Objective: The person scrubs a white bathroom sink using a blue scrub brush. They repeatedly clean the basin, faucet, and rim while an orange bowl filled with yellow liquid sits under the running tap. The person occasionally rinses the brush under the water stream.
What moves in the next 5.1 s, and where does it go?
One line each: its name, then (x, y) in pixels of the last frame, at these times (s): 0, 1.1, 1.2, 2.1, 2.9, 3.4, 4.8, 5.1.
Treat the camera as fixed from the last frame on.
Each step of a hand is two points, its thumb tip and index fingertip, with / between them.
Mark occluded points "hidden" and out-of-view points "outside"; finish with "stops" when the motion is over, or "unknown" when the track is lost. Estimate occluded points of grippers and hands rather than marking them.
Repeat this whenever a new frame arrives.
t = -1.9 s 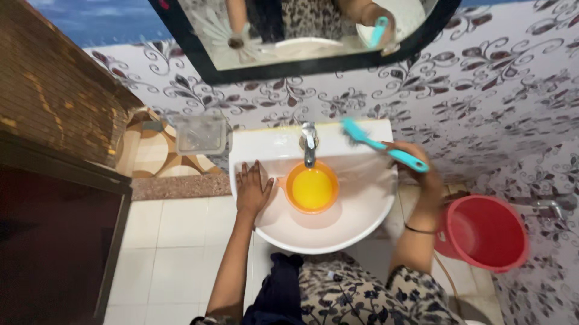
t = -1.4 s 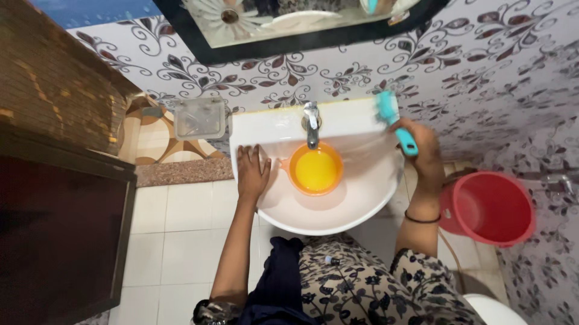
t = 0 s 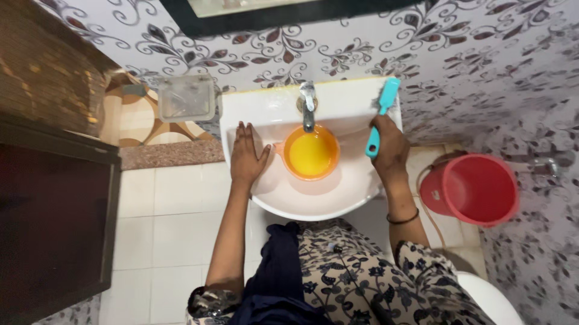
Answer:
turquoise scrub brush: (381, 116) (360, 131) (390, 114) (351, 91) (329, 93) (362, 81) (393, 93) (381, 86)
left hand: (269, 146)/(246, 125) (269, 147)/(248, 124) (270, 147)/(247, 124) (265, 148)/(245, 127) (263, 149)/(245, 129) (267, 149)/(246, 128) (262, 146)/(242, 125) (256, 144)/(239, 126)
right hand: (368, 137)/(364, 129) (359, 142)/(351, 130) (376, 139)/(371, 126) (364, 90)/(371, 81) (355, 90)/(350, 86) (375, 76)/(373, 75) (402, 88)/(396, 91) (398, 86)/(396, 83)

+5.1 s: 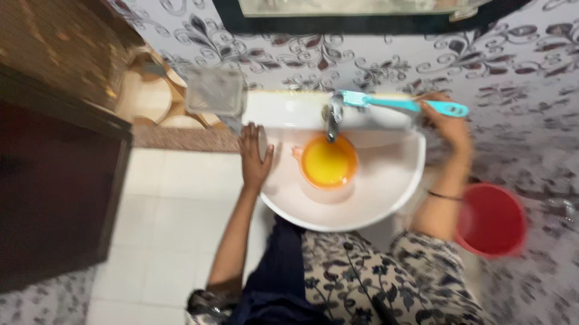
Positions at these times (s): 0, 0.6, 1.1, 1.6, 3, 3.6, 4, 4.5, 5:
turquoise scrub brush: (404, 104) (412, 110) (395, 127) (391, 120) (352, 95) (376, 69) (319, 108) (280, 139) (278, 133)
left hand: (273, 146)/(259, 127) (277, 145)/(263, 128) (279, 146)/(266, 129) (278, 147)/(265, 130) (268, 148)/(256, 131) (266, 146)/(251, 128) (264, 143)/(246, 126) (252, 140)/(231, 126) (257, 141)/(235, 127)
right hand: (421, 107)/(419, 103) (427, 111)/(426, 109) (425, 129)/(420, 128) (415, 126)/(412, 126) (373, 90)/(368, 89) (404, 56)/(400, 59) (324, 118)/(330, 107) (286, 152)/(282, 141) (291, 136)/(281, 130)

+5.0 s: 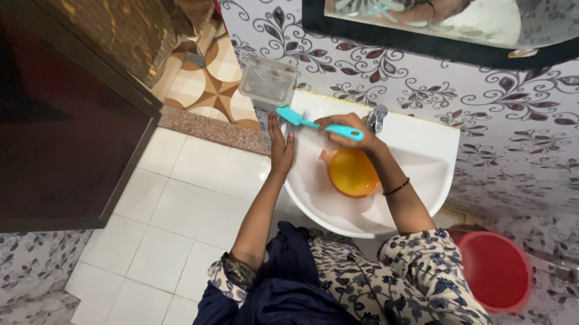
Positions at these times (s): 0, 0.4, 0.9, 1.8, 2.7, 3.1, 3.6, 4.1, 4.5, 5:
turquoise scrub brush: (319, 125) (325, 106) (335, 123) (348, 129) (330, 133) (323, 122) (339, 136) (346, 132) (347, 135) (316, 131)
left hand: (293, 130)/(274, 113) (293, 130)/(274, 112) (299, 131)/(281, 111) (300, 132)/(286, 112) (298, 126)/(286, 107) (295, 126)/(289, 108) (298, 128)/(286, 110) (291, 128)/(283, 112) (292, 128)/(282, 110) (293, 129)/(277, 113)
right hand: (331, 130)/(323, 123) (330, 125)/(324, 117) (344, 136)/(337, 127) (345, 151)/(344, 136) (330, 154)/(332, 143) (325, 141)/(326, 131) (323, 141)/(327, 141) (327, 145)/(330, 136) (333, 153)/(334, 141) (314, 152)/(312, 141)

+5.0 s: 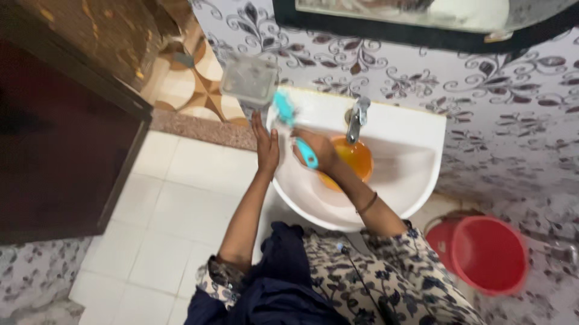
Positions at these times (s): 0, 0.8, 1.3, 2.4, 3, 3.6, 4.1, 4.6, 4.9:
turquoise scrub brush: (296, 131) (303, 136) (293, 128) (324, 122) (320, 126) (279, 138) (296, 132) (302, 127) (404, 137)
left hand: (274, 130)/(257, 115) (272, 129)/(257, 112) (275, 130)/(262, 113) (270, 129)/(262, 112) (272, 131)/(264, 116) (270, 128)/(270, 112) (275, 128)/(265, 110) stops
right hand: (295, 152)/(293, 142) (306, 149)/(303, 140) (295, 145)/(295, 134) (307, 137)/(310, 130) (307, 152)/(311, 139) (285, 156)/(284, 141) (293, 147)/(293, 138) (295, 147)/(294, 136) (407, 153)/(421, 141)

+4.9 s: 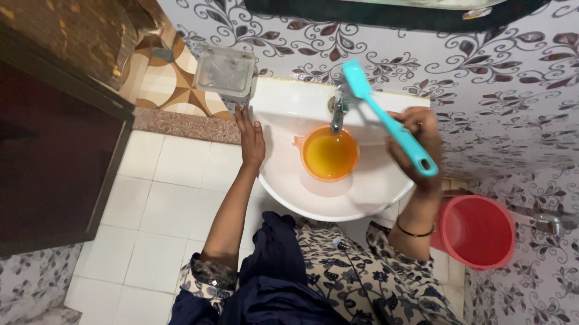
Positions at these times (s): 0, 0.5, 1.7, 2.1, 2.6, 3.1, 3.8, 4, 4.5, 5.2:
turquoise scrub brush: (387, 120) (438, 117) (428, 102) (435, 111) (430, 157) (337, 162) (319, 171) (278, 183) (285, 175) (286, 163)
left hand: (256, 121)/(246, 105) (254, 121)/(243, 104) (278, 129)/(271, 111) (272, 127)/(268, 112) (238, 120)/(236, 104) (241, 121)/(246, 105) (246, 121)/(246, 105) (246, 124)/(243, 107) (246, 124)/(247, 110) (252, 127)/(252, 111)
right hand: (391, 137)/(404, 123) (448, 128)/(462, 123) (434, 95)/(442, 94) (435, 100)/(446, 99) (440, 154)/(453, 157) (327, 168)/(341, 161) (314, 184)/(320, 171) (277, 199)/(275, 186) (279, 186)/(286, 174) (286, 176)/(284, 162)

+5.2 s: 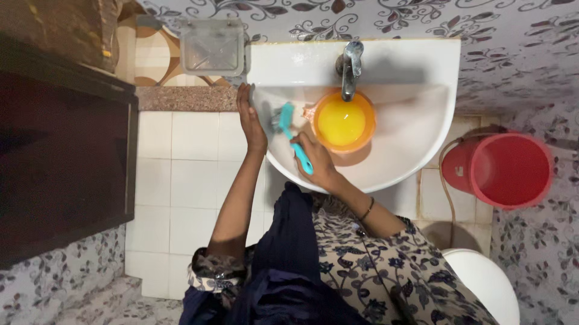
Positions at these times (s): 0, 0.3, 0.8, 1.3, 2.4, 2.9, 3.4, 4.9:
turquoise scrub brush: (294, 140) (297, 149) (299, 142) (296, 127) (378, 165) (400, 175) (338, 146) (380, 176)
left hand: (251, 105)/(248, 84) (256, 107)/(257, 80) (262, 102)/(267, 78) (271, 100)/(275, 79) (282, 104)/(277, 86) (285, 101)/(274, 84) (285, 96)/(260, 75) (270, 95)/(261, 85)
right hand: (295, 154)/(291, 139) (297, 163)/(295, 149) (302, 161)/(300, 145) (310, 139)/(308, 136) (378, 178)/(372, 168) (402, 192)/(395, 173) (341, 165)/(329, 157) (397, 187)/(379, 175)

